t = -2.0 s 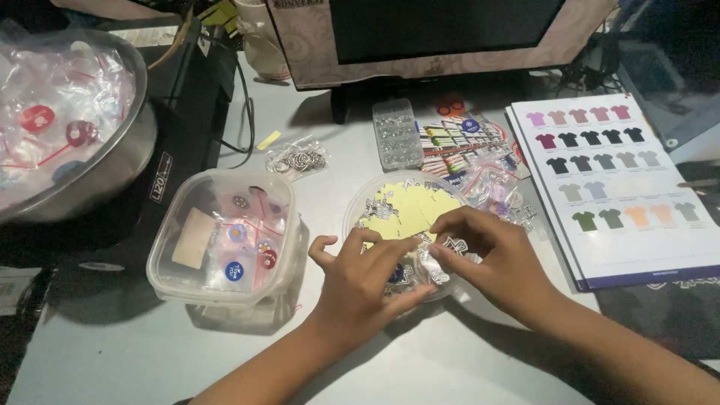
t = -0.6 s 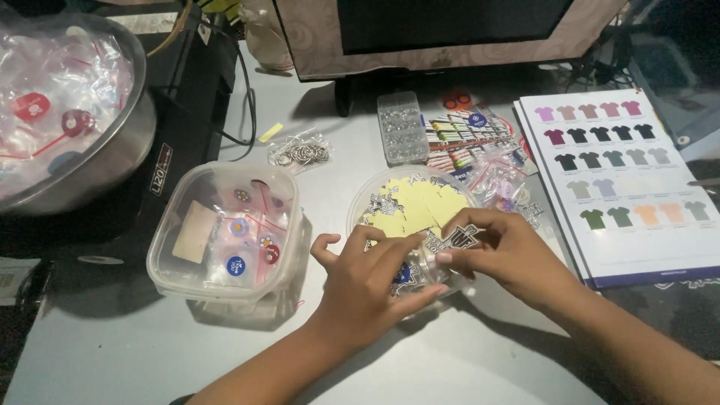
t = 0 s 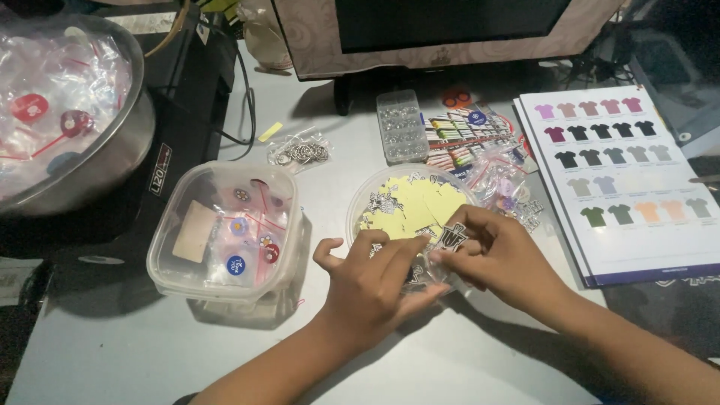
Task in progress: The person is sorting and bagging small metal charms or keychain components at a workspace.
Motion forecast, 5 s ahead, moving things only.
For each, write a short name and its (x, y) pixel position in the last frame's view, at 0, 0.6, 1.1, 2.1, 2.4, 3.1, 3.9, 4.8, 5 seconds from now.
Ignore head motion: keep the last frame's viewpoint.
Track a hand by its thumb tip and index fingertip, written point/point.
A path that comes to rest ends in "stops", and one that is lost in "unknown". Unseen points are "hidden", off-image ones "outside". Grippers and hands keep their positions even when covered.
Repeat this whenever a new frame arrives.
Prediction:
small zip bag with blue round label: (421, 270) (426, 272) (414, 268) (421, 270) (424, 274) (414, 264) (415, 264) (419, 247) (418, 244)
black-and-white logo sticker: (452, 237) (457, 245) (442, 247) (450, 249) (455, 255) (457, 256) (453, 250) (460, 241) (460, 240)
left hand: (449, 280)/(420, 242) (454, 283)/(426, 248) (444, 276)/(418, 237) (447, 276)/(424, 236) (458, 286)/(434, 245) (442, 282)/(408, 210) (422, 259)/(419, 258) (408, 249)/(409, 227) (409, 251)/(408, 243)
right hand: (436, 257)/(448, 245) (429, 265)/(447, 249) (439, 250)/(421, 250) (434, 267)/(422, 239) (437, 271)/(430, 266) (432, 266)/(439, 255) (434, 262)/(428, 252) (441, 255)/(447, 245) (440, 253)/(445, 244)

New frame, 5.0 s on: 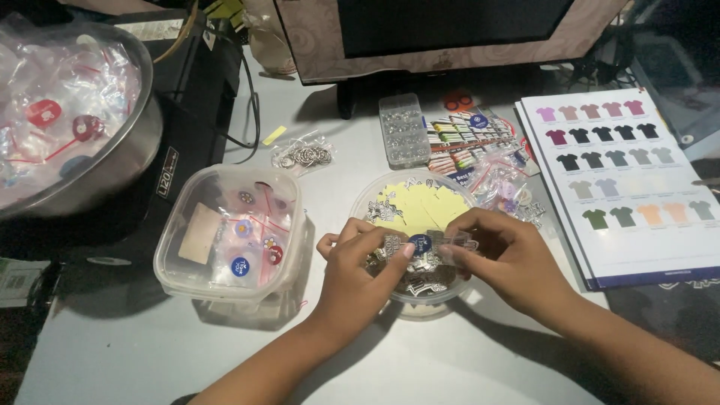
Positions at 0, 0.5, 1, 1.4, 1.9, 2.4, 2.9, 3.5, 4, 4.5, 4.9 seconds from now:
small zip bag with blue round label: (420, 245) (422, 252) (425, 256) (424, 251) (430, 244) (435, 237) (437, 242) (433, 244) (428, 268) (389, 248) (383, 245)
left hand: (410, 251)/(410, 245) (416, 256)/(415, 247) (419, 259)/(417, 249) (417, 257)/(414, 245) (418, 255)/(416, 238) (411, 248)/(414, 259) (416, 247)/(411, 241) (407, 247)/(408, 241) (448, 280)/(435, 242) (411, 256)/(393, 219) (412, 257)/(395, 214)
right hand: (441, 254)/(447, 245) (439, 259)/(449, 248) (442, 262)/(441, 259) (442, 257)/(446, 261) (453, 247)/(446, 244) (450, 238)/(453, 246) (449, 254)/(452, 244) (447, 245)/(446, 241) (440, 265)/(435, 251) (441, 241)/(431, 231) (419, 262)/(420, 249)

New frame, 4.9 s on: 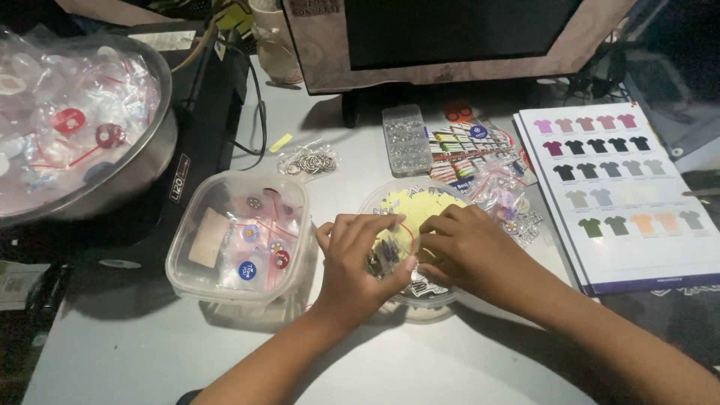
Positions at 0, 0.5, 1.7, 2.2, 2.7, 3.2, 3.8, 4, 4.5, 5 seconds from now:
small zip bag with blue round label: (389, 250) (381, 236) (401, 249) (410, 250) (423, 260) (424, 264) stops
black-and-white logo sticker: hidden hidden (428, 243) (425, 246) (432, 256) (429, 262) (427, 262) (427, 261) hidden hidden
left hand: (418, 261)/(401, 221) (405, 249)/(389, 198) (412, 258)/(412, 223) (421, 261)/(417, 227) (419, 258)/(428, 234) (422, 257)/(430, 239) (420, 257)/(428, 246) (422, 261)/(426, 245) (424, 259)/(431, 243) (430, 273)/(432, 248)
right hand: (423, 267)/(424, 254) (432, 234)/(428, 227) (437, 246)/(431, 222) (439, 248)/(434, 230) (439, 250)/(439, 248) (438, 254)/(438, 254) (438, 257)/(443, 261) (438, 261)/(443, 263) (439, 263)/(440, 261) (428, 256)/(430, 257)

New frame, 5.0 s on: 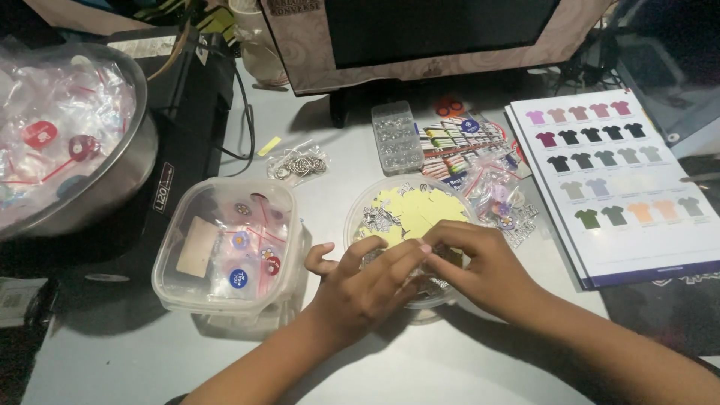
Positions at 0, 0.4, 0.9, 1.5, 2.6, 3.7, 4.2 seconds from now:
small zip bag with blue round label: (416, 270) (407, 250) (414, 262) (406, 260) (413, 248) stops
left hand: (420, 276)/(421, 251) (408, 273)/(380, 211) (411, 273)/(409, 257) (402, 264)/(402, 256) (401, 260)/(400, 251) (406, 265)/(390, 256) (405, 263)/(392, 238)
right hand: (420, 258)/(421, 259) (424, 251)/(436, 255) (426, 258)/(448, 256) (426, 272)/(423, 265) (432, 248)/(438, 254) (438, 239)/(429, 236) (436, 242)/(433, 249)

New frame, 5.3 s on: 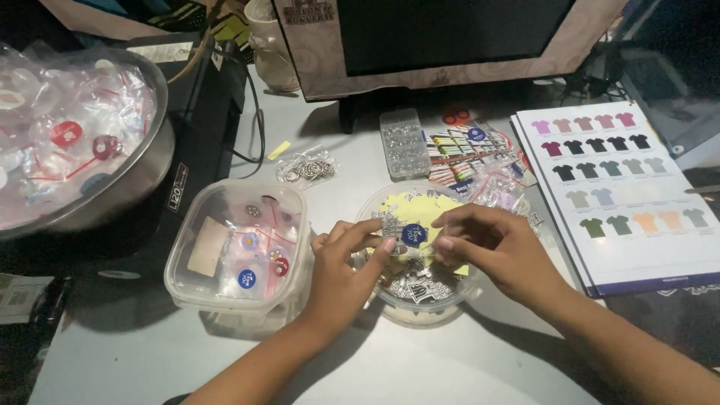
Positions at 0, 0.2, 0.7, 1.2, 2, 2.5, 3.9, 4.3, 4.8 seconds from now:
small zip bag with blue round label: (413, 235) (420, 253) (420, 271) (457, 251) hidden hidden (547, 216) stops
small zip bag with dark flower charm: (253, 210) (253, 210) (253, 210) (253, 210) (253, 210) hidden (271, 258) (380, 254) (413, 266)
left hand: (392, 247)/(383, 227) (404, 259)/(395, 215) (402, 260)/(402, 259) (408, 267)/(400, 246) (387, 298)/(392, 298) (255, 198)/(240, 198) (227, 197)/(245, 212) (363, 252)/(361, 247) (398, 262)/(401, 259)
right hand: (438, 245)/(432, 223) (443, 251)/(429, 240) (437, 255)/(432, 252) (475, 228)/(464, 228) (524, 164)/(516, 148) (532, 164)/(543, 136) (450, 294)/(454, 297) (454, 298)/(461, 289) (425, 274)/(425, 269)

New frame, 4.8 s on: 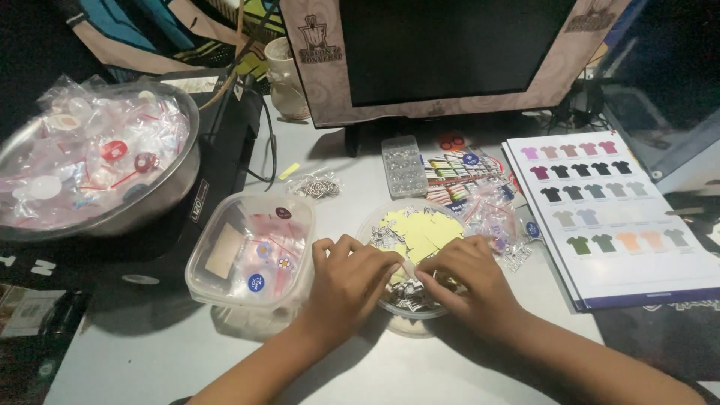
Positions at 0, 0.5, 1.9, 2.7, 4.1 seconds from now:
small zip bag with dark flower charm: (407, 270) (408, 276) (411, 284) (416, 296) (410, 273)
left hand: (394, 266)/(397, 264) (418, 285)/(401, 252) (418, 295)/(401, 301) (406, 302)/(388, 311) (415, 282)/(402, 257)
right hand: (419, 280)/(419, 276) (419, 278)/(423, 277) (419, 288)/(420, 297) (430, 284)/(442, 296) (438, 268)/(434, 259)

